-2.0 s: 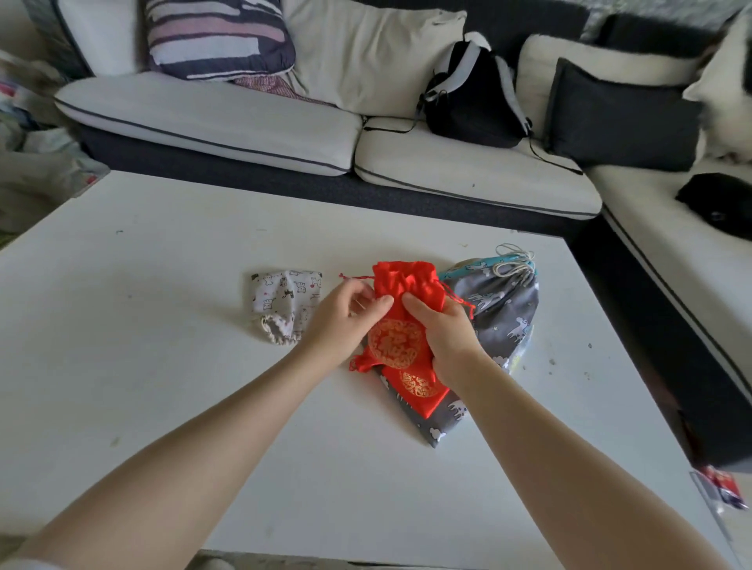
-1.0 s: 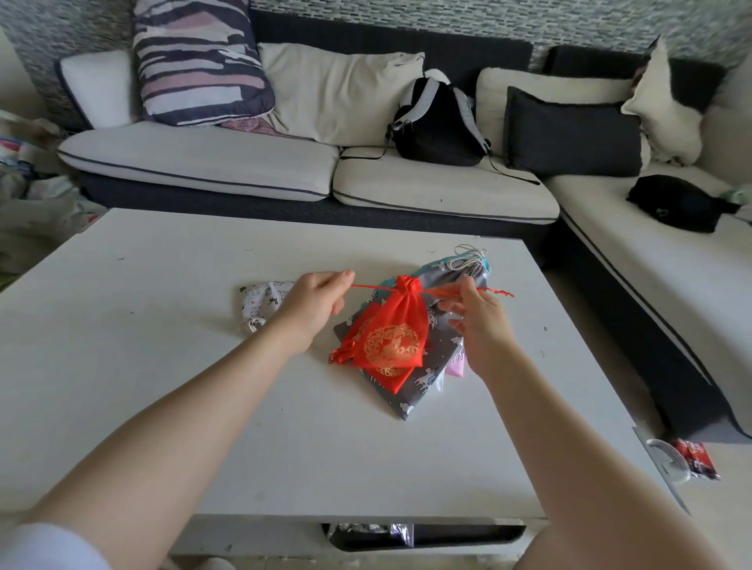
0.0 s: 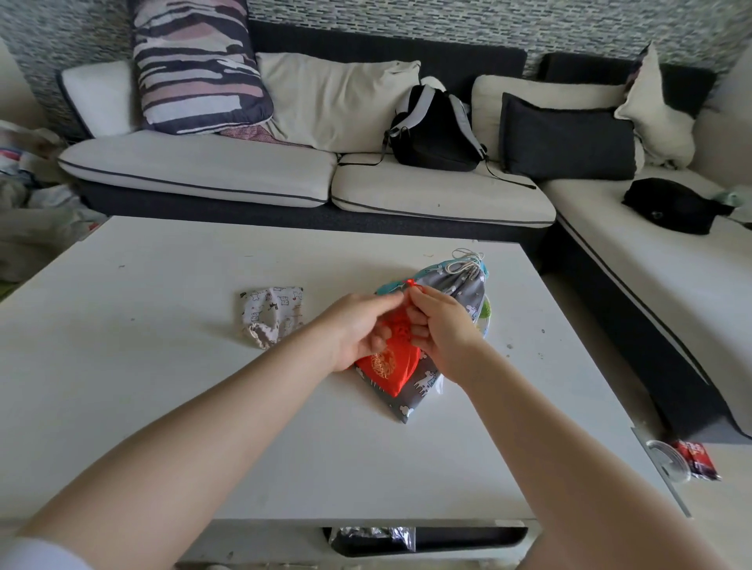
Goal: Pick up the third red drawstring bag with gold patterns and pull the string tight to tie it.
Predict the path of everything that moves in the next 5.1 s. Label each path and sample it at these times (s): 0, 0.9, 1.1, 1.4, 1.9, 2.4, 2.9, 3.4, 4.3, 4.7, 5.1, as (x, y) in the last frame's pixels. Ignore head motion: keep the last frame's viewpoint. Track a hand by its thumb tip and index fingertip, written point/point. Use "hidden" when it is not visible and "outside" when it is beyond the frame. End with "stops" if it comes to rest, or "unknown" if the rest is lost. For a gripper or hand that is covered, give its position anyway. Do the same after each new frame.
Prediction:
red drawstring bag with gold pattern: (396, 347) (395, 371) (409, 378) (402, 369) (391, 368) (391, 378) (394, 360) (386, 367) (389, 364) (390, 370) (378, 387)
left hand: (404, 297)/(403, 308) (398, 325)/(406, 333) (411, 332)/(423, 345) (408, 311)/(413, 334) (399, 318)/(404, 325) (398, 333)/(407, 328) (383, 315)/(391, 313) (385, 304)/(392, 299) (383, 319)/(389, 319) (386, 327)/(391, 327) (386, 329)/(393, 337)
right hand: (407, 291)/(411, 304) (420, 277)/(409, 285) (398, 280)/(389, 294) (400, 290)/(394, 289) (397, 313)/(395, 335) (395, 340)/(393, 338) (391, 333)/(393, 334) (387, 320)/(383, 318) (420, 306)/(413, 313) (388, 325)/(390, 330) (410, 320)/(399, 332)

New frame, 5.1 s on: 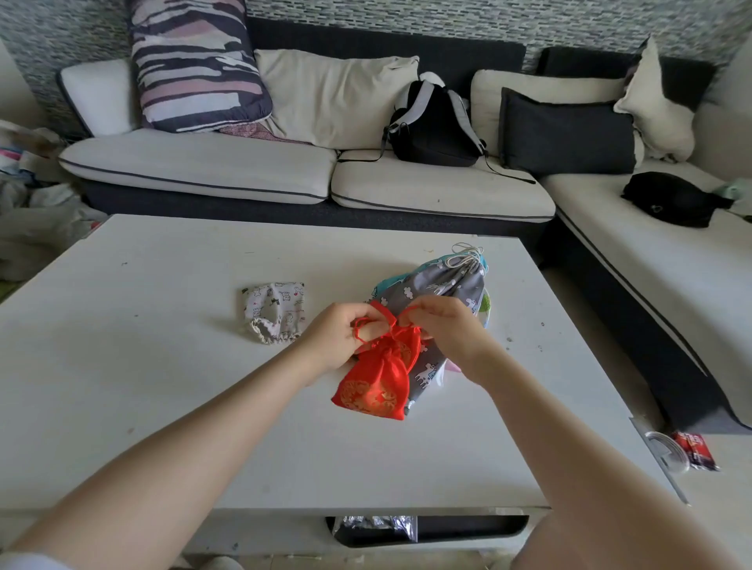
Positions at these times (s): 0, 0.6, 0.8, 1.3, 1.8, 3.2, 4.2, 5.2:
red drawstring bag with gold pattern: (380, 377) (399, 356) (414, 372) (389, 373) (386, 346) (392, 356) (393, 356) (385, 350)
left hand: (387, 321)/(394, 328) (370, 288)/(378, 311) (380, 325)/(363, 337) (393, 315)/(400, 328) (407, 295)/(414, 299) (399, 297)/(400, 317) (389, 305)/(397, 306) (380, 298)/(383, 292)
right hand: (411, 312)/(400, 323) (442, 288)/(440, 299) (424, 296)/(416, 304) (390, 317)/(396, 334) (404, 291)/(398, 312) (405, 302)/(407, 295) (399, 305)/(391, 287) (396, 306)/(391, 314)

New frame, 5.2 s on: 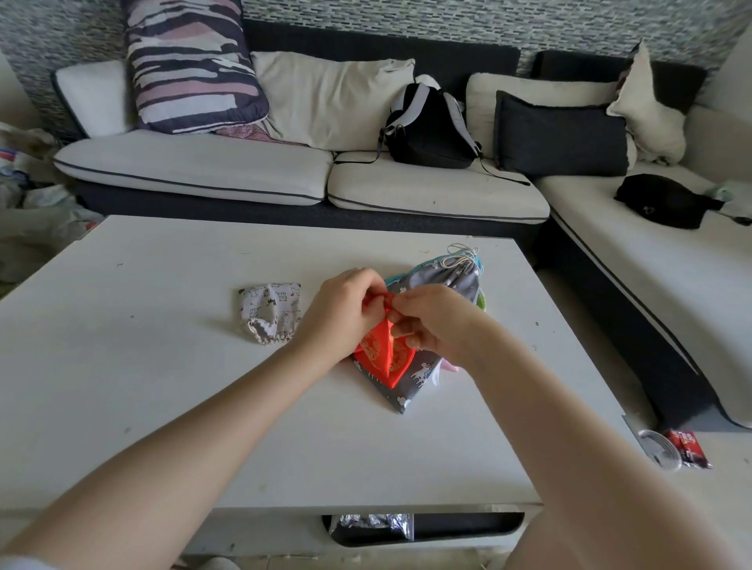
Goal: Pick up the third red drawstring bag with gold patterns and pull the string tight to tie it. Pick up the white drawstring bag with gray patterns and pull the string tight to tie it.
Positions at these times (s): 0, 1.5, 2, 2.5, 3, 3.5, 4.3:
red drawstring bag with gold pattern: (381, 349) (384, 345) (349, 346) (312, 363) (310, 356) (319, 337) (337, 342)
white drawstring bag with gray patterns: (269, 311) (269, 311) (269, 311) (269, 311) (269, 302) (265, 306) (382, 311)
left hand: (375, 298)/(379, 292) (365, 308)/(361, 306) (350, 289)/(354, 276) (312, 336)/(317, 342) (284, 329)/(293, 315) (270, 318)/(269, 314) (360, 281)/(344, 290)
right hand: (391, 305)/(386, 313) (395, 328)/(410, 315) (400, 298)/(393, 300) (331, 371)/(330, 333) (334, 353)/(341, 339) (324, 351)/(327, 339) (407, 264)/(407, 274)

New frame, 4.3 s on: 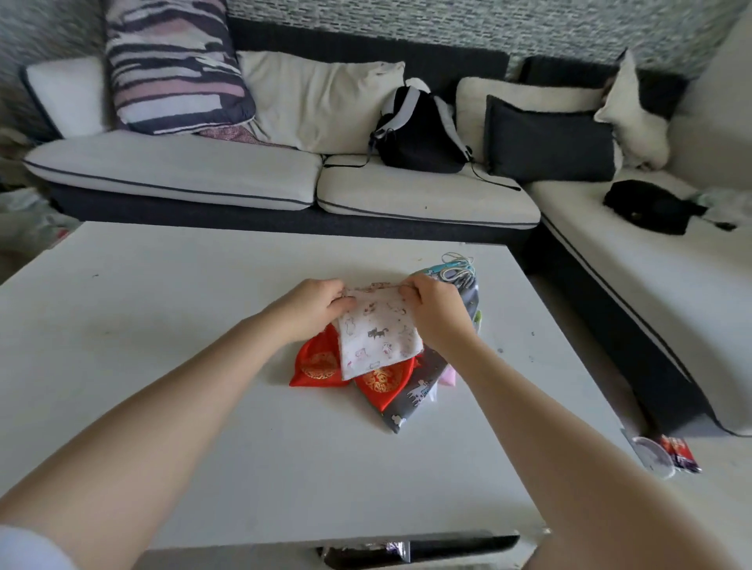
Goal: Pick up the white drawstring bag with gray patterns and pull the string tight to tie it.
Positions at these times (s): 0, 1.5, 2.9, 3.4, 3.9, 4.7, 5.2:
white drawstring bag with gray patterns: (378, 330) (377, 365) (409, 393) (413, 393) (404, 390) (392, 391) (376, 397)
left hand: (355, 299)/(338, 309) (395, 267)/(398, 254) (402, 318)/(403, 334) (414, 326)/(411, 352) (392, 315)/(402, 325) (387, 314)/(396, 312) (390, 303)/(399, 306)
right hand: (405, 281)/(404, 291) (391, 295)/(392, 316) (451, 312)/(431, 300) (393, 297)/(380, 270) (406, 314)/(418, 336) (391, 318)/(388, 320) (392, 325)/(386, 329)

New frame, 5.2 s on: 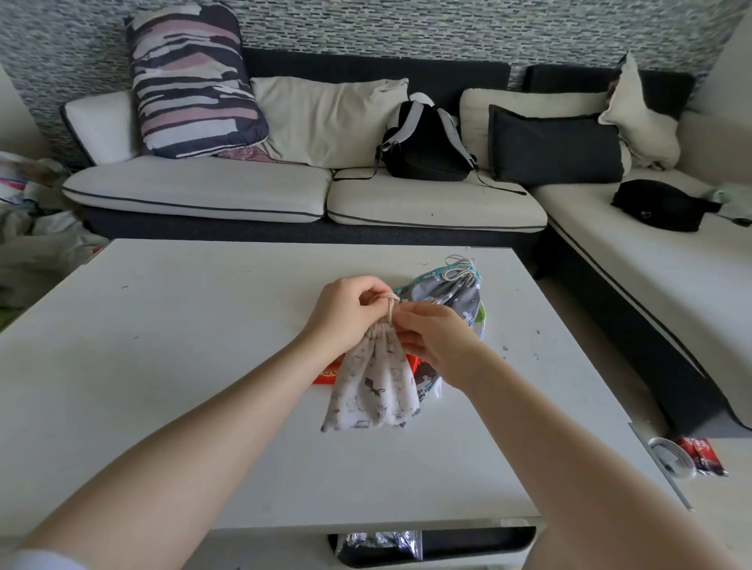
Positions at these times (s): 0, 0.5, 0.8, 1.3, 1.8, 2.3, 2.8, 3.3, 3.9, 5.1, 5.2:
white drawstring bag with gray patterns: (375, 382) (379, 381) (369, 386) (396, 332) (391, 382) (400, 384) (377, 377) (406, 363) (400, 401) (393, 379) (397, 376)
left hand: (386, 296)/(394, 298) (405, 309)/(415, 306) (380, 304)/(394, 301) (346, 279)/(359, 282) (349, 306)/(358, 318) (376, 304)/(367, 334) (405, 303)/(414, 313) (384, 307)/(391, 323) (390, 326)/(385, 348) (380, 321)/(380, 342) (377, 321)/(380, 341)
right hand: (389, 316)/(383, 320) (411, 305)/(398, 309) (413, 312)/(425, 331) (462, 287)/(458, 303) (451, 300)/(444, 309) (381, 354)/(394, 363) (394, 297)/(402, 325) (422, 303)/(408, 293) (384, 286)/(356, 281) (382, 324)/(377, 316) (385, 324)/(379, 314)

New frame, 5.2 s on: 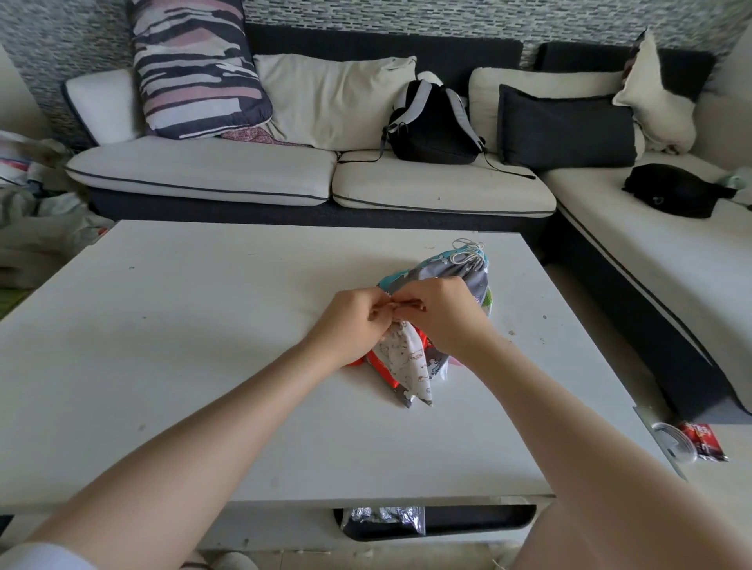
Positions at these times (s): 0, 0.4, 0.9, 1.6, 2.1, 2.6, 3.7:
white drawstring bag with gray patterns: (405, 356) (408, 369) (391, 359) (403, 354) (388, 362) (374, 361) (394, 372)
left hand: (386, 302)/(390, 321) (394, 297)/(388, 309) (387, 288)/(384, 271) (402, 299)/(391, 281) (367, 304)/(368, 300) (347, 299)/(344, 316) (374, 400)/(359, 332)
right hand: (394, 304)/(388, 295) (416, 300)/(415, 301) (405, 298)/(406, 301) (400, 296)/(397, 302) (394, 309)/(402, 319) (383, 315)/(377, 319) (397, 391)/(420, 328)

